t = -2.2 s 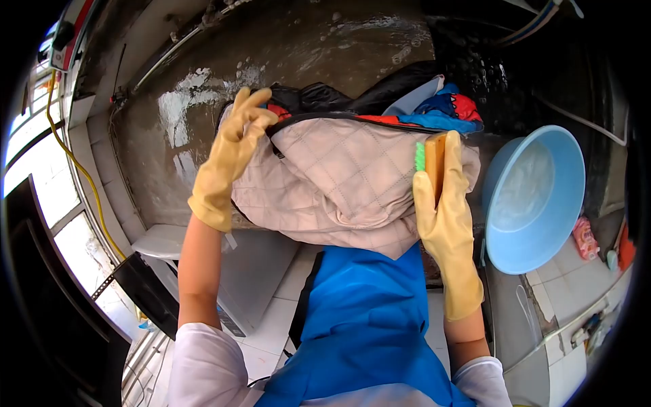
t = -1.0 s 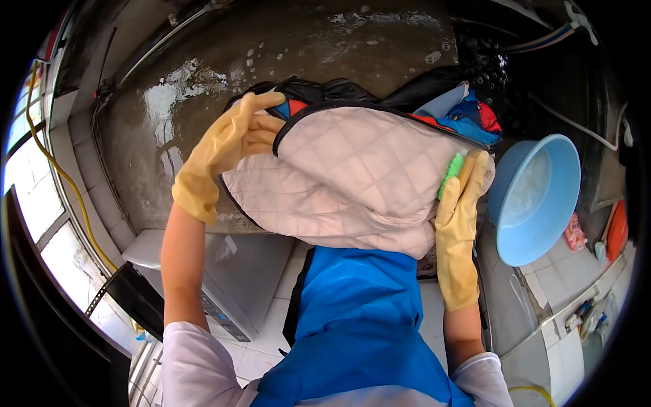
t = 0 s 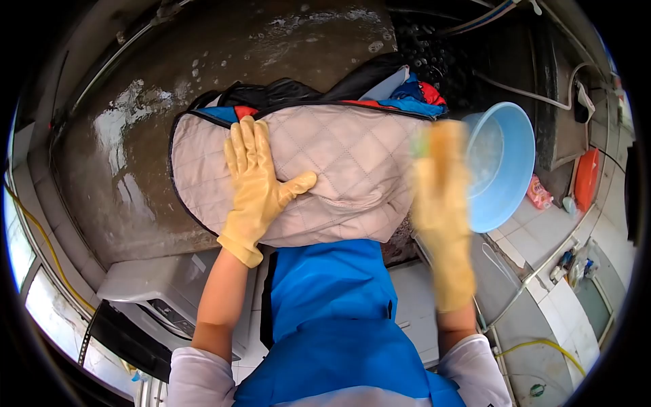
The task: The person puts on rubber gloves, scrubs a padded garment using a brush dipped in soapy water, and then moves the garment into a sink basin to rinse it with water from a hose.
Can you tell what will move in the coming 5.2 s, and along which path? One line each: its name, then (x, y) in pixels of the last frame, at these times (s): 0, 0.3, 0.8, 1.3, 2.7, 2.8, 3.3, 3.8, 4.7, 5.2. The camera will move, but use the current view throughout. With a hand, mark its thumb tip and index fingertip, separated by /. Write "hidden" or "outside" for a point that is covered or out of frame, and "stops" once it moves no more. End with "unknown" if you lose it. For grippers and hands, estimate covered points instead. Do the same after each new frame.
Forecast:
padded garment with beige quilted lining: (305, 163) (305, 162) (309, 151) (308, 164) (397, 176) (376, 172) (454, 176) (247, 142) (312, 109) (293, 97)
wooden scrub brush with green bristles: (433, 144) (380, 134) (269, 166) (396, 110) (532, 145) (535, 171) (522, 195) (517, 174) (499, 173) (497, 177)
left hand: (307, 176)/(254, 124) (307, 179)/(257, 128) (293, 168)/(254, 125) (303, 172)/(254, 124) (442, 119)/(453, 97) (430, 113)/(437, 98) (488, 97)/(471, 90) unknown
right hand: (414, 165)/(433, 128) (356, 144)/(365, 116) (279, 177)/(280, 149) (374, 115)/(385, 111) (524, 157)/(535, 141) (538, 178)/(538, 164) (530, 199)/(523, 191) (527, 181)/(522, 165) (510, 166)/(508, 159) (507, 170)/(504, 169)

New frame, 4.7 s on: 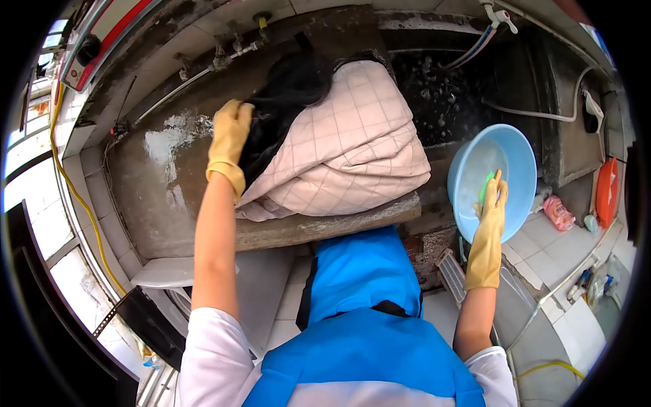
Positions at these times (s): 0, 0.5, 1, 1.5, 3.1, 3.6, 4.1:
padded garment with beige quilted lining: (331, 142) (313, 134) (315, 144) (339, 143) (319, 142) stops
wooden scrub brush with green bristles: (489, 188) (497, 197) (502, 194) (489, 198) (543, 183) (518, 184) (499, 171)
left hand: (251, 104)/(248, 103) (364, 156)/(352, 122) (376, 185)/(366, 148) (369, 182)/(355, 142) unknown
right hand: (494, 179)/(501, 175) (500, 186)/(502, 187) (509, 184)/(503, 179) (516, 196)/(503, 187) (583, 224)/(578, 202) (554, 203)/(546, 186) (532, 178)/(520, 165)

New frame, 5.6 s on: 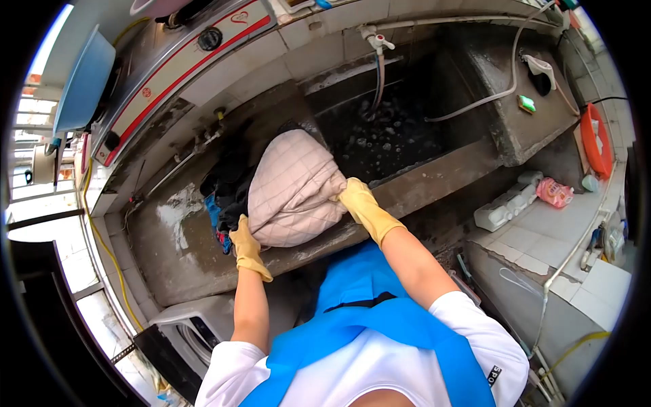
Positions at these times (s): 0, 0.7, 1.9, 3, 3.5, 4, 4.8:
padded garment with beige quilted lining: (283, 190) (403, 142) (390, 150) (393, 125) (395, 105) (383, 133) (381, 154)
left hand: (246, 214)/(229, 218) (378, 143)/(370, 133) (380, 163)/(370, 152) (347, 118)/(351, 119) (354, 143)/(332, 130) (374, 158)/(355, 134) (350, 158)/(339, 154)
right hand: (332, 197)/(346, 184) (430, 122)/(430, 123) (394, 149)/(394, 137) (436, 107)/(449, 109) (455, 71)/(451, 71) (408, 117)/(409, 98) (398, 147)/(393, 135)

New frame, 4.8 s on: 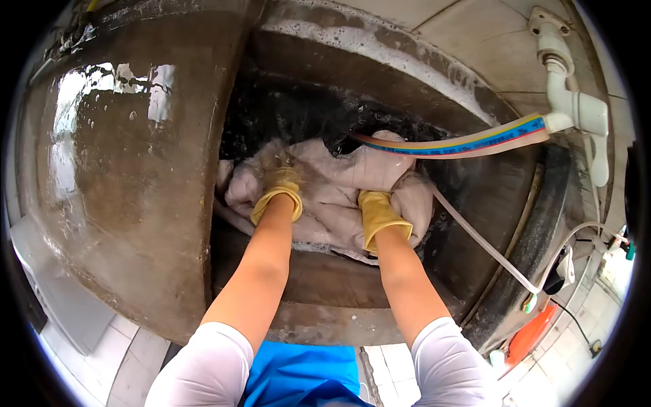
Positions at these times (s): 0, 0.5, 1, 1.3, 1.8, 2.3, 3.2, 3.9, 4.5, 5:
padded garment with beige quilted lining: (331, 193) (351, 216) stops
left hand: (287, 166)/(277, 149) (308, 217)/(312, 213) (356, 192)/(350, 182) (279, 206)/(296, 181) (273, 185)/(289, 161) (254, 170)/(281, 150) (268, 156)/(303, 134) (334, 160)/(325, 138) (316, 202)/(320, 190) (299, 189)/(298, 178)
right hand: (360, 209)/(367, 185) (386, 236)/(396, 220) (371, 275)/(351, 264) (350, 325)/(315, 297) (294, 322)/(305, 299) (298, 332)/(305, 306) (323, 306)/(325, 281) (269, 377)/(268, 358) (278, 312)/(293, 287) (344, 354)/(339, 338)

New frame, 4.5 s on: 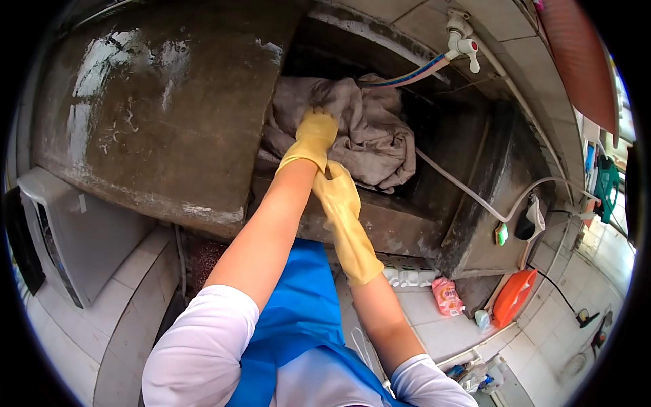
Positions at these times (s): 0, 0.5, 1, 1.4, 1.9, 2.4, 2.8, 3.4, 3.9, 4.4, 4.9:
left hand: (327, 126)/(329, 120) (316, 115)/(315, 110) (320, 122)/(318, 115) (314, 138)/(310, 132) (338, 169)/(340, 153) (331, 135)/(329, 124) (331, 142)/(326, 128) (325, 148)/(311, 133) (299, 168)/(307, 132) (304, 160)/(306, 130) (304, 151)/(302, 137)
right hand: (310, 169)/(316, 165) (356, 186)/(351, 185) (318, 166)/(325, 161) (325, 176)/(323, 170) (350, 178)/(328, 183) (358, 171)/(341, 185) (331, 164)/(326, 174) (318, 183)/(321, 182) (357, 174)/(369, 145) (345, 164)/(346, 139) (347, 157)/(349, 146)

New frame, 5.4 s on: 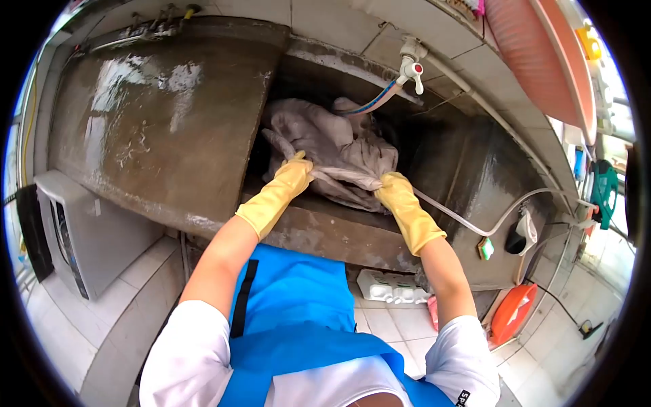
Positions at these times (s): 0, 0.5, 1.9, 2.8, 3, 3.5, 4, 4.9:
padded garment with beige quilted lining: (331, 153) (357, 165) (339, 173) (318, 180) (315, 181) (314, 182) (329, 174) (336, 175)
left hand: (308, 169)/(310, 165) (286, 145)/(290, 144) (287, 215)/(279, 211) (278, 228)/(275, 221) (279, 226)/(275, 223) (279, 229)/(278, 219) (278, 223)/(274, 216) (273, 224)/(273, 212)
right hand: (379, 185)/(381, 185) (446, 210)/(452, 206) (378, 209)/(381, 210) (380, 203)/(382, 199) (385, 204)/(385, 199) (392, 204)/(396, 199) (384, 210)/(405, 196) (485, 247)/(487, 239)

